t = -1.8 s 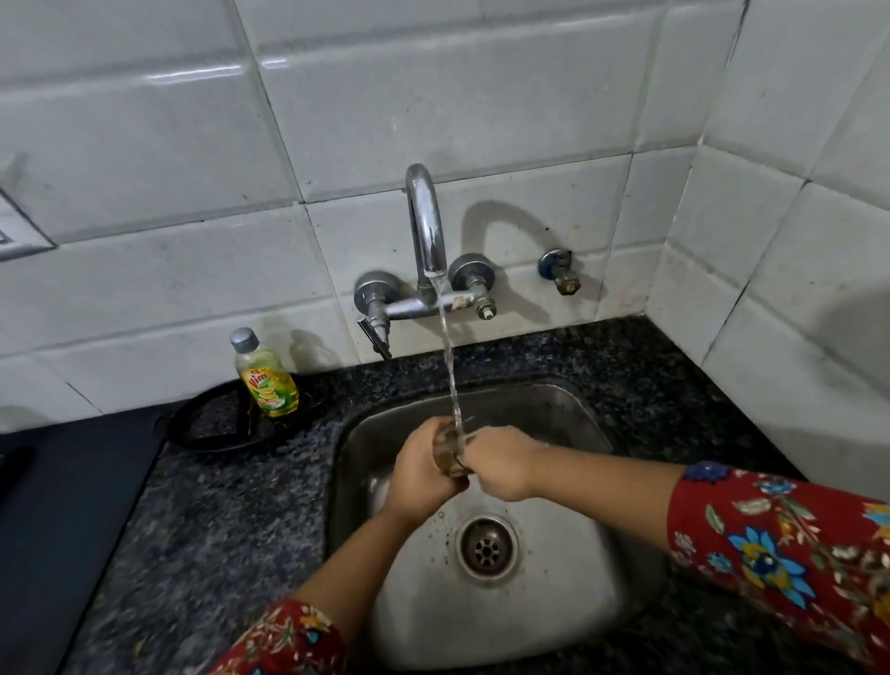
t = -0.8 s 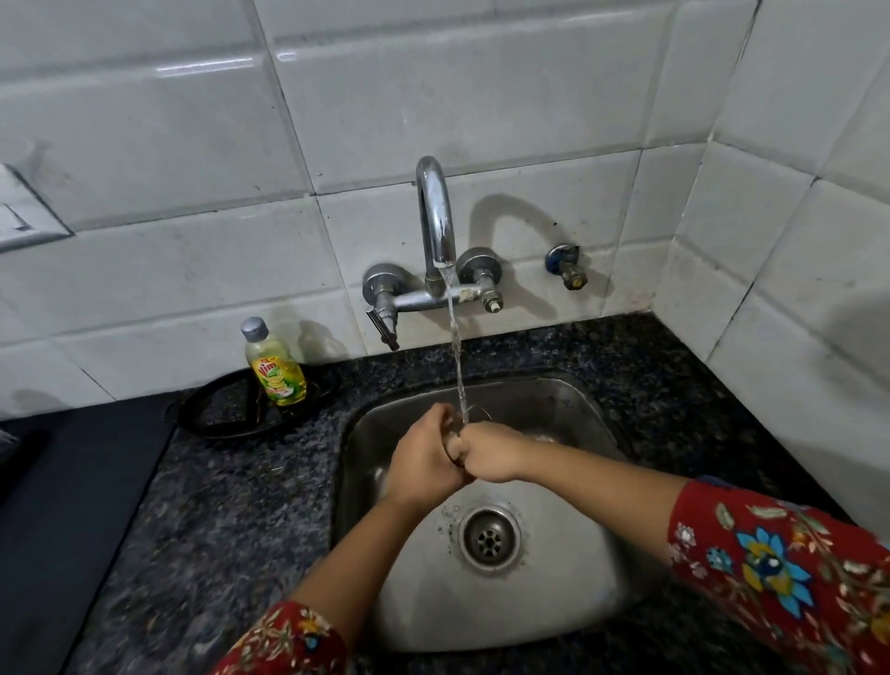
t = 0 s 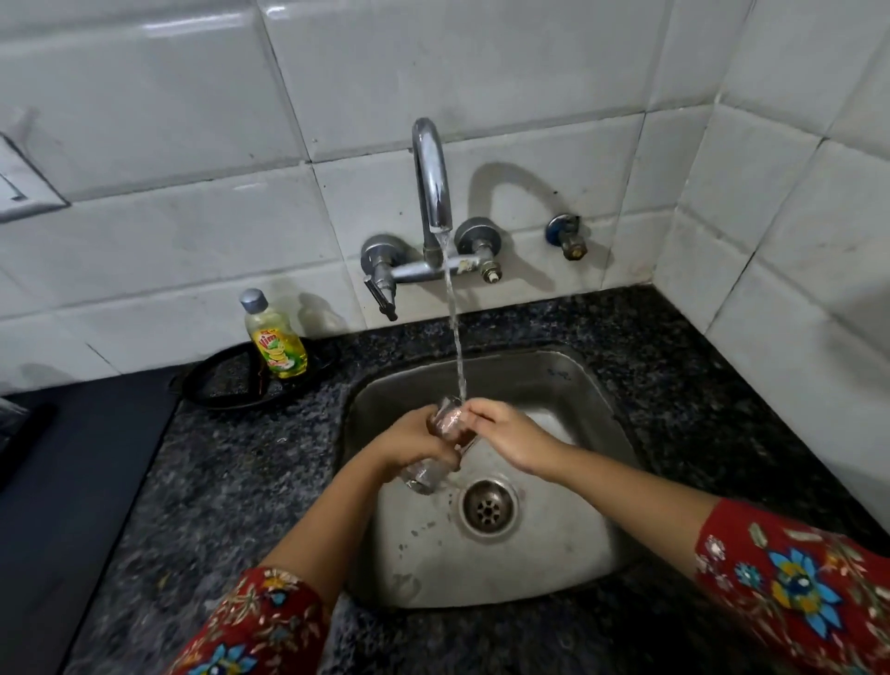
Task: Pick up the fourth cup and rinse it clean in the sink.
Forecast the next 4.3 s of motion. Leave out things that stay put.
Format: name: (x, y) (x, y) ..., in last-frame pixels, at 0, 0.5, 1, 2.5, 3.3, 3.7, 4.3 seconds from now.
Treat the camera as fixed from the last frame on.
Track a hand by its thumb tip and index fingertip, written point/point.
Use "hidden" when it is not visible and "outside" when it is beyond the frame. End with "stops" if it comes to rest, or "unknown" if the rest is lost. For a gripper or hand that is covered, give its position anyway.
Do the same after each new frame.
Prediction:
clear drinking glass: (435, 448) (455, 416) (450, 402) (458, 438) (461, 375) (430, 370) (470, 388)
left hand: (463, 470)/(463, 437) (484, 422)/(475, 395) (474, 417)/(476, 392) (468, 390)/(482, 406) (443, 337)/(480, 359) (431, 340)/(455, 348) (469, 343)/(473, 351)
right hand: (461, 419)/(444, 424) (455, 378)/(458, 386) (447, 365)/(459, 381) (441, 370)/(448, 398) (479, 339)/(460, 343) (459, 369)/(450, 340) (456, 414)/(457, 413)

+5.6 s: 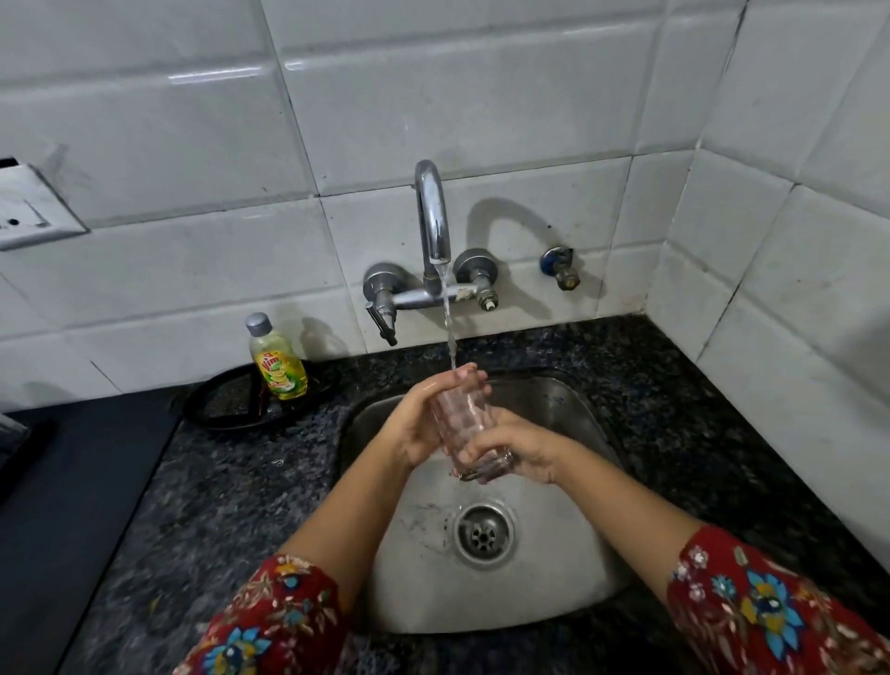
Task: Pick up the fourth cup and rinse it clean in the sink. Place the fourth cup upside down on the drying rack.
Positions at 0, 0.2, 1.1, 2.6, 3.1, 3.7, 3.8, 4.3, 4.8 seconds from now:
clear drinking glass: (470, 429) (463, 419) (456, 429) (512, 452) (316, 427) outside outside outside outside
left hand: (469, 378)/(480, 371) (475, 374)/(465, 370) (389, 313)/(367, 303) (462, 468)/(455, 446) (239, 459)/(246, 436) outside outside outside outside
right hand: (455, 461)/(449, 435) (442, 450)/(450, 427) (437, 451)/(442, 415) (528, 473)/(512, 412) (325, 436)/(335, 418) outside outside outside outside

